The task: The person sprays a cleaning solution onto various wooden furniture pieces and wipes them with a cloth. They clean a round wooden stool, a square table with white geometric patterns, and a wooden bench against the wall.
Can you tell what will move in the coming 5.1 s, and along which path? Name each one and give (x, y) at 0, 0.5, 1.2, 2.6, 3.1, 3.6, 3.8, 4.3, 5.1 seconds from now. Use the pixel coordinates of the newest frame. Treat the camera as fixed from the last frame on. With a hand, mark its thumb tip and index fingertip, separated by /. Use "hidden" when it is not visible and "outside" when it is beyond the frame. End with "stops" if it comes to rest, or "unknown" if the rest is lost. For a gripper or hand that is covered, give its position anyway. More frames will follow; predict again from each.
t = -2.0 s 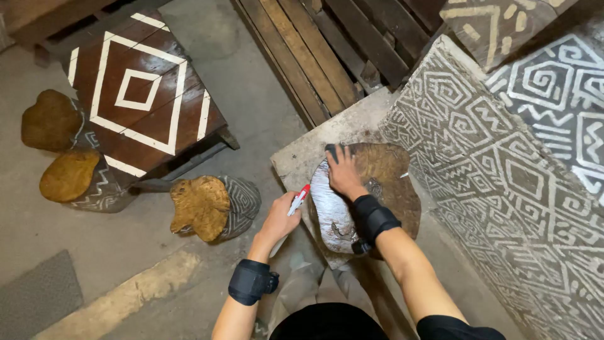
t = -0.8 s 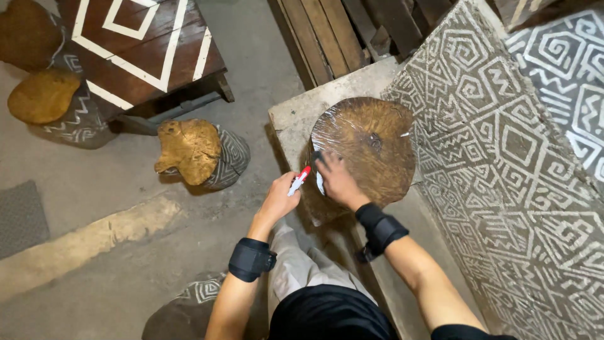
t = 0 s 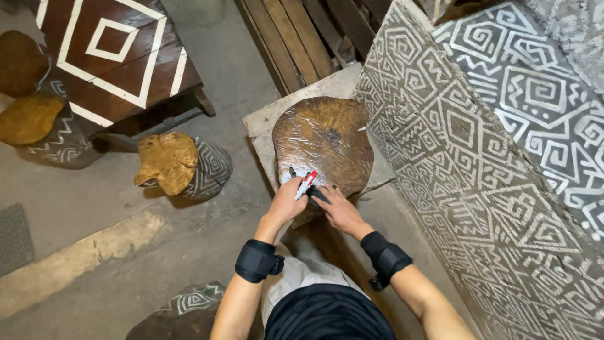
white spray bottle with red nozzle: (301, 191) (286, 174) (251, 121) (240, 122) (235, 162) (190, 217) (162, 229) (6, 264) outside
dark grey and green cloth: (318, 194) (336, 154) (299, 103) (306, 128) (336, 168) (274, 175) (226, 184) (80, 206) (15, 159)
left hand: (304, 193)/(306, 183) (289, 177)/(288, 169) (253, 123)/(259, 115) (239, 125)/(247, 119) (234, 167)/(239, 157) (193, 220)/(195, 212) (165, 230)/(166, 221) (10, 263)/(7, 247) outside
right hand: (325, 209)/(313, 193) (330, 172)/(331, 154) (291, 117)/(293, 101) (298, 145)/(307, 125) (325, 178)/(331, 161) (270, 180)/(277, 160) (223, 184)/(229, 159) (78, 205)/(76, 187) (6, 158)/(1, 142)

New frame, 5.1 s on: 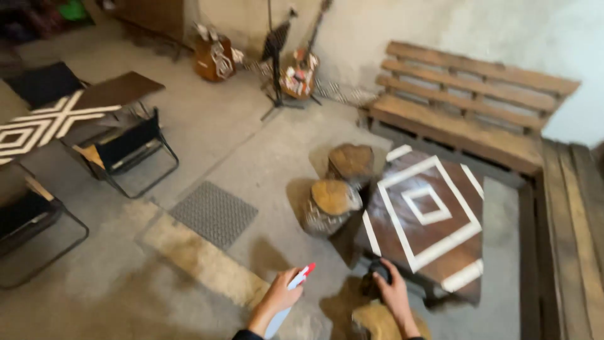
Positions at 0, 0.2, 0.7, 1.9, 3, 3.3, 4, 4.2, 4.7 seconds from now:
white spray bottle with red nozzle: (289, 291) (271, 268) (163, 263) outside outside outside outside outside outside
dark grey and green cloth: (377, 276) (338, 244) (226, 217) outside outside outside outside outside outside
left hand: (300, 282)/(303, 274) (277, 262)/(281, 254) (170, 250)/(171, 246) outside outside outside outside outside outside
right hand: (374, 272)/(380, 258) (340, 241)/(343, 229) (223, 212)/(224, 201) outside outside outside outside outside outside

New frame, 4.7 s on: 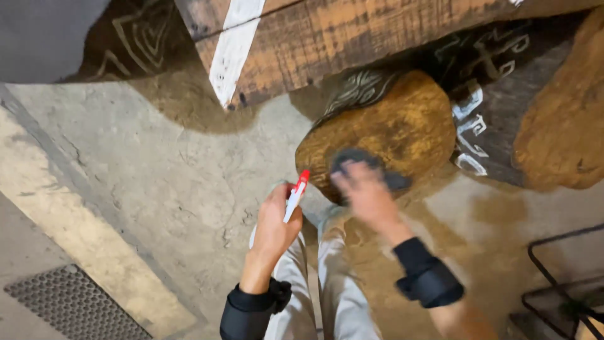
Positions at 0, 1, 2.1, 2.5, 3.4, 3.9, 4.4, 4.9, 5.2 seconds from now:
white spray bottle with red nozzle: (291, 207) (339, 215) (337, 262) (335, 275) (425, 258) (511, 249) (574, 190) (581, 199) (591, 208)
dark grey and green cloth: (361, 170) (419, 84) (425, 110) (351, 157) (421, 100) outside outside (544, 140) outside
left hand: (290, 205)/(294, 190) (341, 212)/(340, 196) (339, 261)/(336, 244) (339, 273)/(333, 255) (427, 252)/(415, 236) (534, 239)/(527, 222) (578, 179)/(572, 171) (584, 194)/(576, 181) outside/(599, 185)
right hand: (351, 190)/(337, 173) (398, 103)/(399, 92) (394, 143)/(394, 119) (356, 188)/(339, 178) (412, 131)/(403, 112) outside outside (549, 164)/(533, 159) outside

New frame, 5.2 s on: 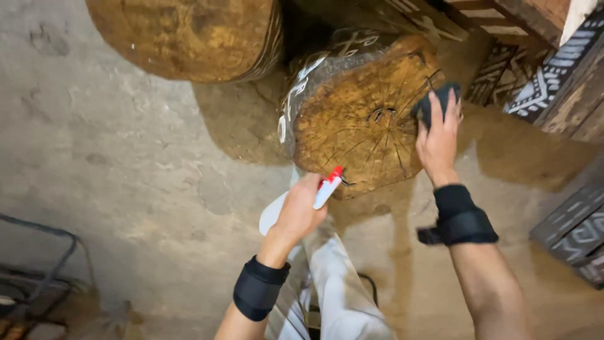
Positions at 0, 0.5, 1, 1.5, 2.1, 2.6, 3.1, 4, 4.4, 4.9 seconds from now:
white spray bottle with red nozzle: (304, 200) (342, 229) (389, 232) (395, 226) (395, 248) (418, 239) (437, 222) (430, 218) (432, 219) (410, 244)
dark grey and green cloth: (437, 105) (402, 79) (399, 112) (361, 93) (317, 124) (427, 98) (447, 65) (349, 117) (431, 95) (351, 183)
left hand: (322, 196)/(322, 186) (367, 220)/(364, 208) (393, 221)/(389, 209) (396, 221)/(383, 210) (396, 243)/(381, 234) (417, 233)/(404, 225) (437, 216)/(423, 206) (432, 212)/(416, 201) (432, 214)/(419, 202) (406, 238)/(392, 229)
right hand: (418, 127)/(423, 98) (398, 103)/(389, 77) (402, 141)/(382, 127) (364, 111)/(345, 102) (343, 136)/(310, 139) (440, 112)/(414, 108) (462, 87)/(433, 82) (376, 115)/(343, 127) (439, 108)/(413, 100) (381, 186)/(357, 188)

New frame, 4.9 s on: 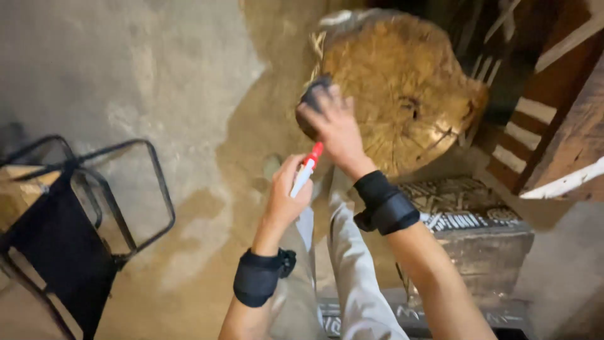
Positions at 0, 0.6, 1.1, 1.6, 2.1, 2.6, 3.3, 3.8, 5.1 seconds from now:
white spray bottle with red nozzle: (302, 184) (260, 219) outside outside hidden hidden outside outside outside
dark grey and green cloth: (316, 100) (430, 108) (245, 235) outside hidden hidden hidden outside outside
left hand: (305, 177)/(307, 159) (265, 214)/(266, 197) outside outside unknown
right hand: (327, 134)/(316, 108) (404, 127)/(425, 88) (241, 225)/(236, 173) unknown

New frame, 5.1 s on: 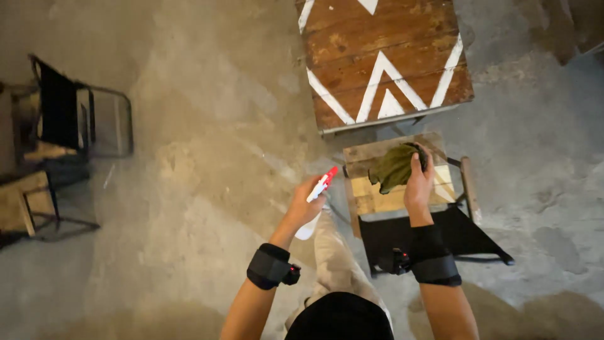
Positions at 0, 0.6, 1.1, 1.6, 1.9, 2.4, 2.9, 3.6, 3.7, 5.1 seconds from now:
white spray bottle with red nozzle: (313, 203) (332, 106) (346, 68) (358, 63) (379, 60) (383, 62) (354, 60) (335, 57) (328, 58) (379, 20)
dark grey and green cloth: (398, 166) (388, 100) (382, 82) (377, 98) (439, 88) (415, 92) (376, 105) (346, 105) (329, 108) (427, 50)
left hand: (321, 195)/(327, 176) (339, 104)/(347, 93) (347, 71)/(356, 67) (358, 64)/(367, 64) (379, 61)/(387, 61) (385, 65)/(393, 66) (356, 63)/(364, 66) (335, 59)/(344, 62) (330, 62)/(340, 63) (386, 23)/(391, 26)
right hand: (416, 154)/(415, 145) (402, 99)/(406, 94) (384, 85)/(394, 84) (361, 97)/(371, 89) (424, 88)/(436, 78) (395, 89)/(409, 80) (360, 101)/(373, 95) (326, 96)/(339, 93) (313, 99)/(327, 96) (403, 42)/(419, 35)

